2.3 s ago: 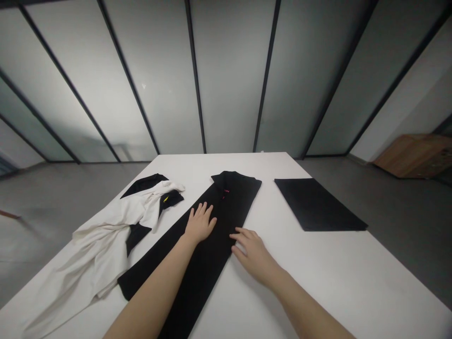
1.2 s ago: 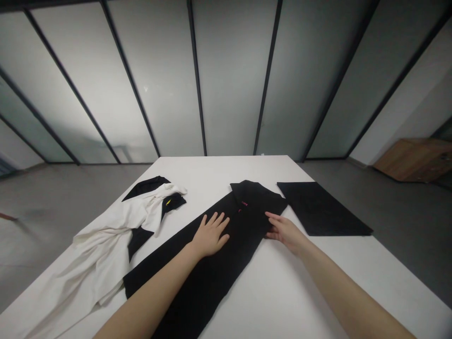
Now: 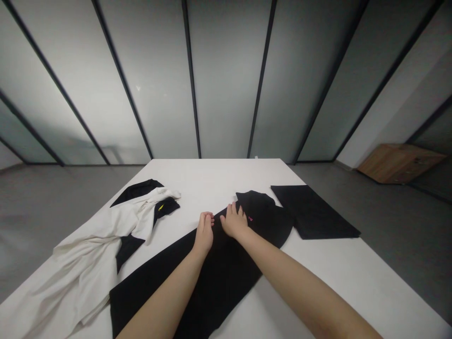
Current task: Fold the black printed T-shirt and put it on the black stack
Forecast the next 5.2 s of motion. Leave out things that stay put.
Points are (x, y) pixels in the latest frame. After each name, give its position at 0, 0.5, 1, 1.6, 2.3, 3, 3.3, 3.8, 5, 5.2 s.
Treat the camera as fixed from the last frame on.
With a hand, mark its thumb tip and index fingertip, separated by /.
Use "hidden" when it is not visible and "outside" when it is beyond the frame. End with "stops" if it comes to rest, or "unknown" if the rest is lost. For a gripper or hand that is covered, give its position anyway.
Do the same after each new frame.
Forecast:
left hand: (207, 213)/(212, 217) (214, 217)/(220, 223) (218, 219)/(223, 226) (230, 235)/(232, 234) (225, 235)/(228, 234) (204, 222)/(201, 220) (202, 223)/(199, 226) (216, 227)/(217, 219) (227, 237)/(225, 221) (228, 239)/(226, 222)
right hand: (221, 216)/(229, 205) (246, 197)/(251, 193) (255, 189)/(258, 190) (247, 189)/(246, 183) (241, 198)/(249, 191) (260, 192)/(265, 193) (255, 191)/(257, 190) (251, 186)/(251, 185) (247, 200)/(245, 194) (234, 216)/(232, 206)

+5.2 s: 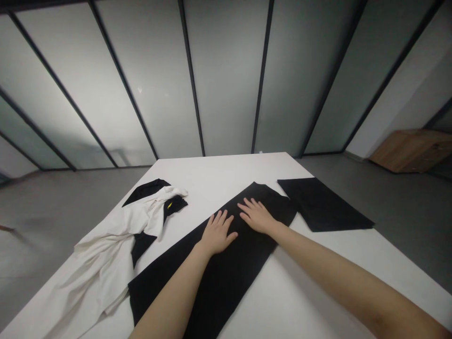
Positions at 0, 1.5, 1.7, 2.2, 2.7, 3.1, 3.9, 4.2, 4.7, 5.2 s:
black T-shirt: (220, 256) (221, 248) (223, 248) (227, 245) (228, 245) (232, 225) (231, 218) (231, 220) stops
left hand: (237, 234)/(234, 217) (234, 217)/(229, 205) (232, 211)/(226, 201) (228, 223)/(226, 210) (227, 237)/(226, 222) (230, 215)/(226, 205) (227, 210)/(228, 209) (241, 239)/(237, 225) (226, 281)/(224, 272) (213, 296)/(210, 280)
right hand: (242, 212)/(239, 202) (230, 200)/(232, 190) (233, 191)/(237, 182) (232, 224)/(235, 211) (232, 233)/(237, 217) (230, 209)/(232, 197) (236, 218)/(235, 206) (243, 257)/(241, 226) (238, 283)/(230, 264) (231, 281)/(226, 275)

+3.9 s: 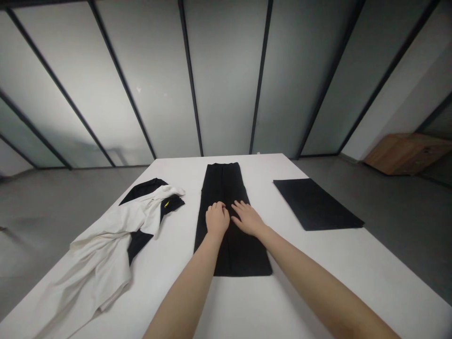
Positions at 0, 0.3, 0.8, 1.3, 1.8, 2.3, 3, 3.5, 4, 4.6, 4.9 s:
left hand: (223, 209)/(225, 208) (236, 237)/(233, 223) (221, 277)/(220, 268) (208, 291)/(205, 276) (197, 280)/(204, 279) (218, 248)/(218, 251) (231, 264)/(232, 237) (231, 267)/(231, 237) (231, 271)/(230, 238) stops
right hand: (232, 216)/(232, 205) (238, 255)/(237, 224) (233, 278)/(225, 261) (225, 277)/(222, 272) (229, 281)/(226, 277) (233, 253)/(227, 254) (237, 259)/(233, 253) (237, 265)/(229, 252) (236, 268)/(227, 249) (235, 264)/(227, 244) (236, 264)/(227, 245)

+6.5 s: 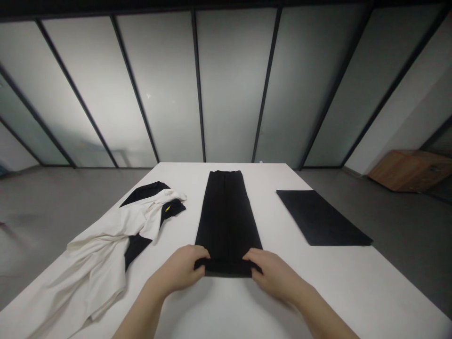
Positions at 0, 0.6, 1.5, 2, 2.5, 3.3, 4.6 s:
black T-shirt: (227, 226) (227, 253) (227, 253) (227, 253) (227, 258) (230, 261) (231, 268)
left hand: (200, 270)/(211, 268) (215, 297)/(217, 303) (228, 272)/(226, 245) (198, 244)/(197, 235) (207, 273)/(208, 255) (211, 252)/(214, 256) (208, 285)/(208, 277)
right hand: (256, 271)/(241, 265) (256, 315)/(239, 300) (237, 290)/(228, 254) (255, 252)/(252, 239) (258, 281)/(250, 270) (253, 250)/(246, 244) (256, 268)/(251, 262)

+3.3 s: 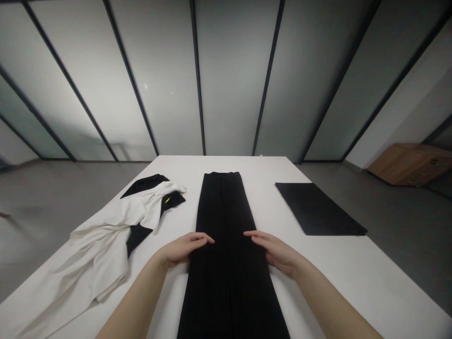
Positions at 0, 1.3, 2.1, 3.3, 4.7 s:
black T-shirt: (227, 249) (228, 255) (230, 261) (229, 268) (231, 273)
left hand: (209, 240)/(213, 244) (206, 270)/(206, 264) (203, 236)/(203, 226) (203, 245)/(206, 254) (207, 228)/(207, 228)
right hand: (250, 239)/(244, 234) (253, 255)/(248, 250) (252, 238)/(249, 231) (255, 247)/(253, 252) (257, 229)/(253, 223)

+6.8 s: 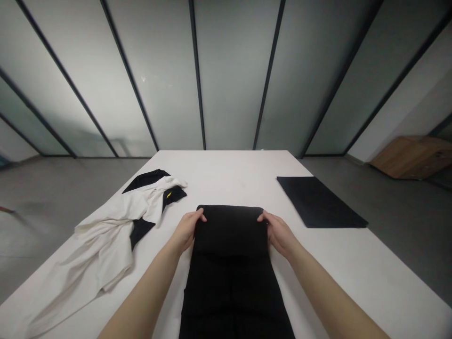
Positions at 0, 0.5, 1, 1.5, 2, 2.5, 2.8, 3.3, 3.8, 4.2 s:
black T-shirt: (232, 267) (234, 270) (234, 251) (236, 261) (234, 252) (229, 207) stops
left hand: (204, 209)/(201, 221) (212, 232)/(215, 232) (204, 210)/(207, 207) (214, 236)/(219, 241) (214, 220)/(222, 227) (213, 190)/(218, 193) (213, 205)/(214, 204) (206, 217)/(201, 207) (205, 216)/(204, 210) (200, 218)/(204, 209)
right hand: (261, 211)/(261, 220) (255, 238)/(250, 235) (259, 215)/(254, 205) (259, 237)/(256, 240) (252, 217)/(244, 221) unknown

